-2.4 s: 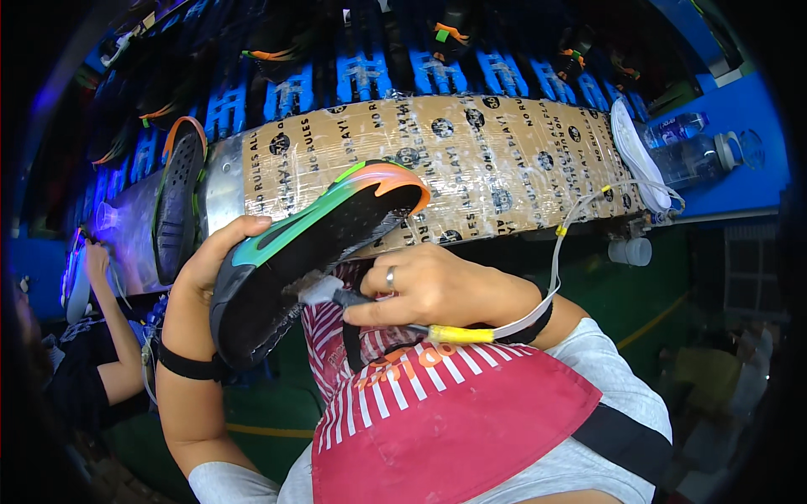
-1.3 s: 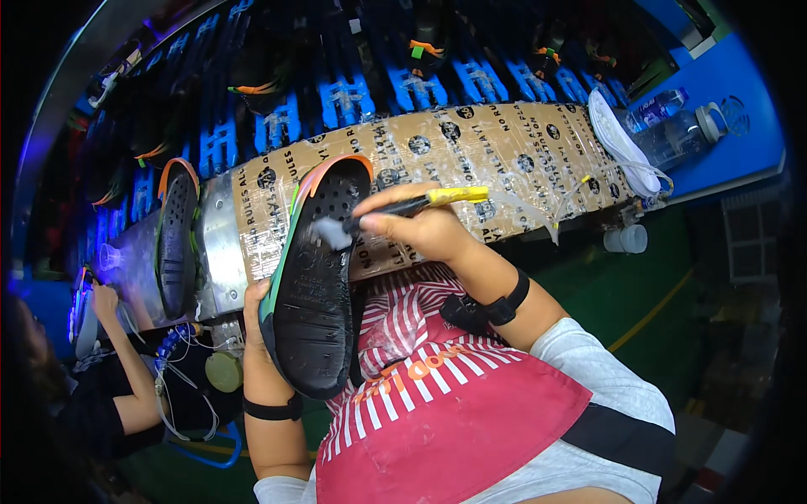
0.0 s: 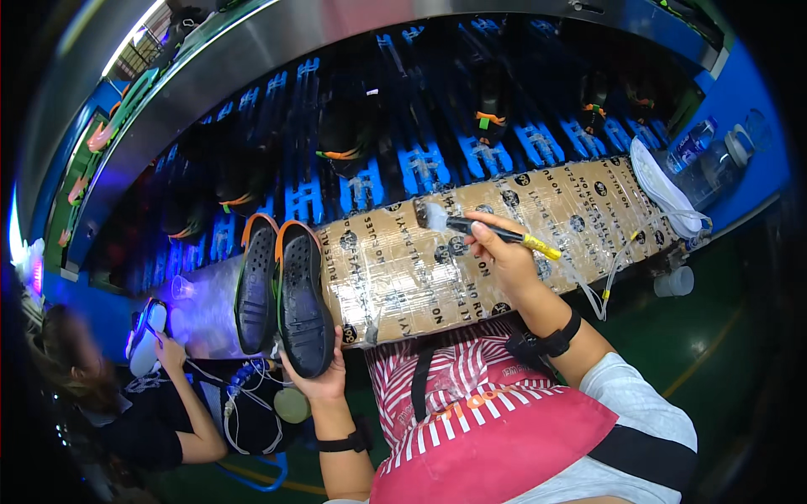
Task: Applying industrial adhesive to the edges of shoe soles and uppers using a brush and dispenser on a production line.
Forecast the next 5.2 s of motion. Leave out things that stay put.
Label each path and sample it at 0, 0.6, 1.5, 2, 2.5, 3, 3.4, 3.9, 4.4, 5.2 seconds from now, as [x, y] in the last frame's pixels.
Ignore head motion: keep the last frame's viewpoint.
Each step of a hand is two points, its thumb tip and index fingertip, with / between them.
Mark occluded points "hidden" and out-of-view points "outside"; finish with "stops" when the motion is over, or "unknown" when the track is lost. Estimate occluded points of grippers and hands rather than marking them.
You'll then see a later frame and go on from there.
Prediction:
glue brush with black and yellow handle: [485, 231] [410, 298] [457, 256] [473, 228] [498, 223] [521, 201] [540, 209] [542, 224] [527, 225] [533, 226]
black sole with orange and green trim: [304, 300] [351, 298] [304, 297] stops
black sole with orange and green trim: [124, 111] [124, 111] [124, 111] [124, 111] [124, 111] [139, 85] [127, 94] [255, 359] [336, 323] [397, 294]
left hand: [279, 348]/[306, 319] [302, 356]/[341, 320] [275, 358]/[302, 329] [263, 391]/[239, 358] [112, 158]/[91, 157] [109, 146]/[96, 142] [75, 180]/[75, 186] [172, 499]/[159, 493] unknown
right hand: [474, 228]/[464, 216] [382, 318]/[376, 313] [437, 259]/[427, 246] [461, 227]/[450, 212] [490, 224]/[478, 210] [516, 198]/[505, 189] [542, 203]/[527, 194] [548, 222]/[531, 208] [532, 221]/[517, 205] unknown

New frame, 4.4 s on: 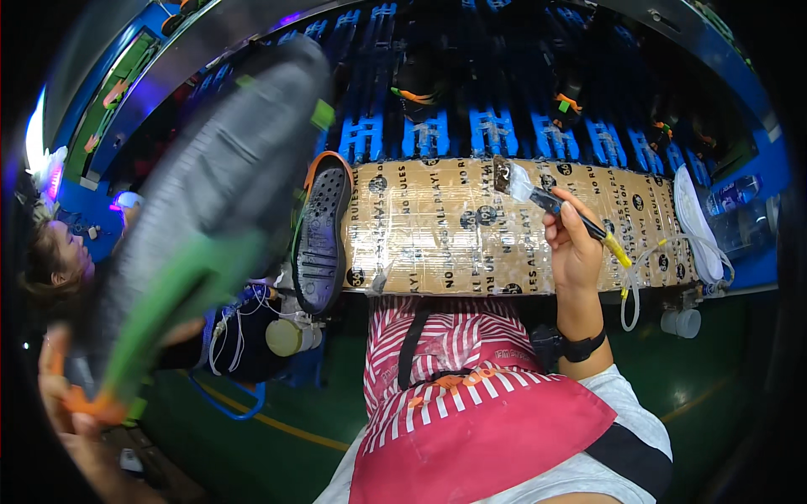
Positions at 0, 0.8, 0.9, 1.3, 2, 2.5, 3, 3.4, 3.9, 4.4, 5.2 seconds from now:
glue brush with black and yellow handle: [561, 209] [566, 213] [567, 213] [561, 223] [572, 213] [585, 226] [581, 224] [557, 228] [558, 254] [440, 290] [422, 319]
black sole with orange and green trim: [322, 233] [322, 233] [322, 233] [308, 226] [151, 11] outside stops
black sole with orange and green trim: [360, 247] [421, 242] [421, 242] [421, 242] [421, 242] [421, 242] [422, 242] [436, 246] [406, 239] [413, 247] [390, 253]

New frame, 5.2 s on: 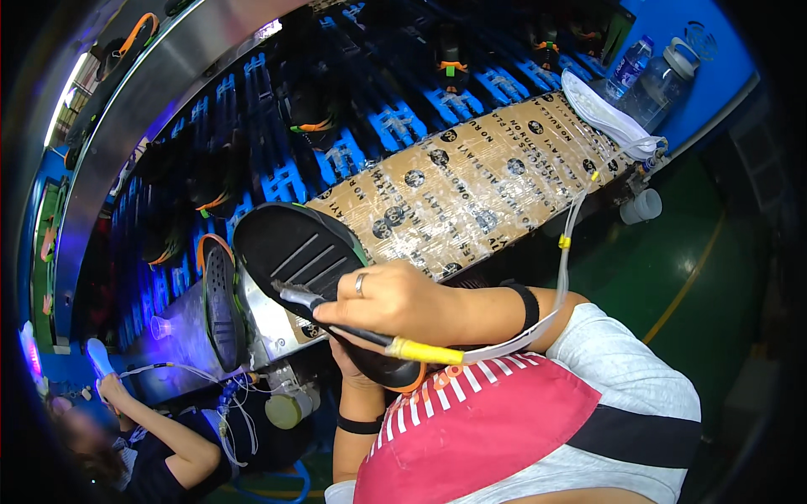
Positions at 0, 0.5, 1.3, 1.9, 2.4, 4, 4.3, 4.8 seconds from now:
glue brush with black and yellow handle: [359, 331] [375, 375] [370, 365] [375, 376] [383, 367] [402, 372] [400, 367] [398, 299]
black sole with orange and green trim: [325, 287] [288, 283] [281, 285] [248, 305] [231, 306] [361, 290] [358, 287] [298, 270]
left hand: [321, 322]/[357, 290] [299, 328]/[336, 286] [299, 331]/[336, 293] [262, 327]/[280, 283] [243, 351]/[270, 290] [324, 301]/[345, 290] [317, 296]/[340, 290] [280, 294]/[305, 269]
right hand: [348, 332]/[328, 319] [361, 371]/[344, 364] [361, 368]/[345, 363] [359, 383]/[334, 375] [369, 386]/[354, 378] [395, 369]/[368, 379] [394, 377]/[371, 380] [384, 322]/[364, 306]

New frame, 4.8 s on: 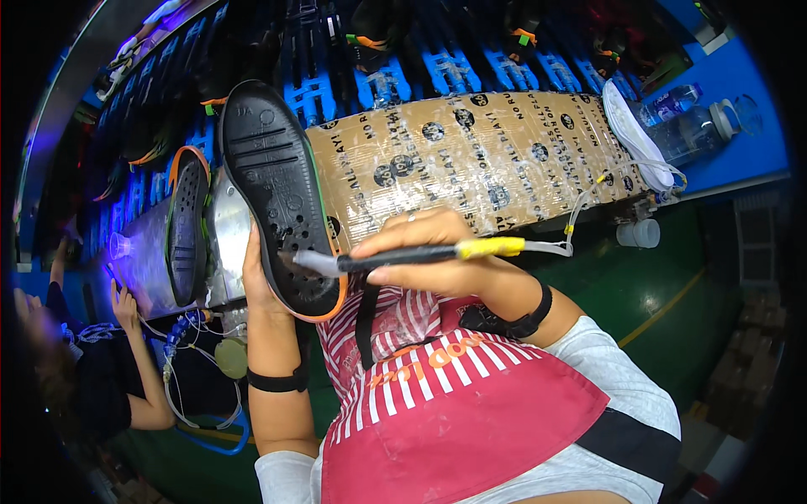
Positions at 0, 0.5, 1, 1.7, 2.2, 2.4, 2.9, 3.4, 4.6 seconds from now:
glue brush with black and yellow handle: [401, 256] [417, 255] [424, 214] [373, 221] [328, 240] [319, 227] [317, 228] [309, 252] [299, 238]
black sole with orange and green trim: [282, 199] [264, 216] [270, 244] [307, 248] hidden hidden hidden hidden hidden
left hand: [255, 223]/[290, 200] [251, 231]/[280, 208] [246, 269]/[274, 228] [286, 278]/[336, 247] unknown
right hand: [378, 280]/[359, 256] [397, 289]/[375, 263] [410, 233]/[394, 202] [333, 217]/[338, 190] [292, 244]/[291, 218] [293, 215]/[296, 187] [283, 221]/[287, 196] [276, 248]/[269, 222] [270, 259]/[264, 245]

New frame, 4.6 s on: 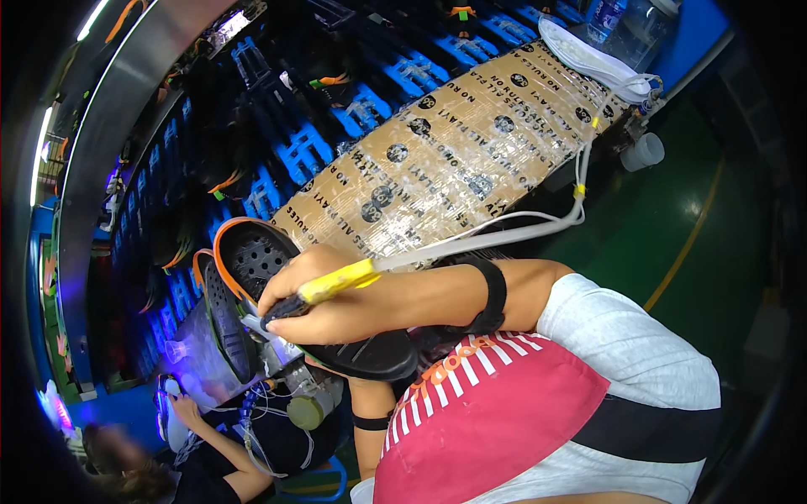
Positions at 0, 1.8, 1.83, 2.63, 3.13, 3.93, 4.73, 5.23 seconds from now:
glue brush with black and yellow handle: [300, 301] [327, 360] [330, 358] [359, 366] [387, 378] [383, 374] [399, 368] [410, 365]
black sole with orange and green trim: hidden [268, 303] [265, 305] [214, 336] [196, 342] [300, 286] [330, 319] [324, 332]
right hand: [282, 327]/[277, 316] [299, 366]/[286, 352] [304, 368]/[290, 356] [349, 390]/[322, 386] [375, 394]/[353, 398] [387, 376]/[361, 389] [403, 367]/[375, 380] [413, 363]/[384, 374]

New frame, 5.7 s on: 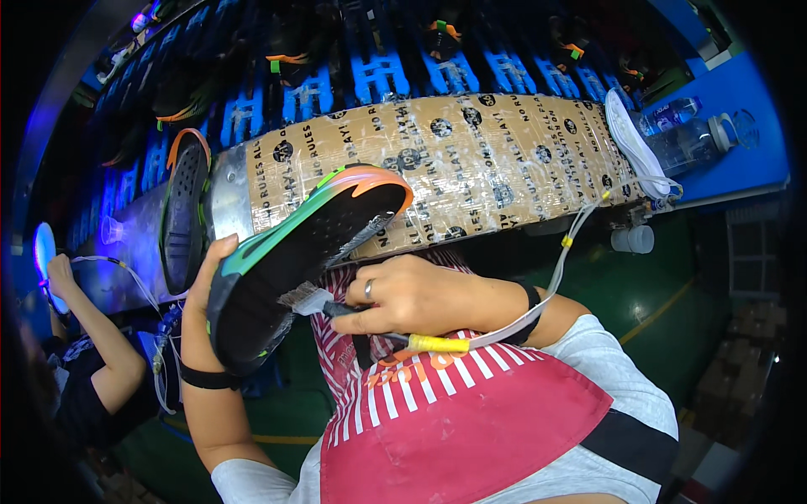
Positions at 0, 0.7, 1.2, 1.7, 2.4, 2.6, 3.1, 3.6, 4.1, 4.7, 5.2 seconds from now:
glue brush with black and yellow handle: [372, 323] [416, 193] [424, 190] [463, 142] [462, 141] [459, 139] [456, 142] [453, 145] [450, 147] [446, 147] [456, 143]
black sole with orange and green trim: [303, 258] [314, 258] [242, 218] [225, 217] [221, 200] [221, 200] [223, 215] [188, 209] hidden hidden hidden
left hand: [231, 242]/[279, 235] [250, 264]/[296, 240] [219, 287]/[246, 249] [215, 287]/[228, 262] [223, 277]/[217, 261] [255, 287]/[258, 288] [251, 286]/[233, 287] [186, 279]/[148, 280] unknown
right hand: [379, 330]/[344, 326] [373, 208]/[366, 186] [401, 196]/[391, 175] [451, 135]/[445, 122] [449, 133]/[443, 122] [450, 133]/[443, 122] [442, 137]/[437, 125] [434, 142]/[430, 128] [429, 145]/[425, 131] [426, 145]/[422, 131] [440, 138]/[432, 126]

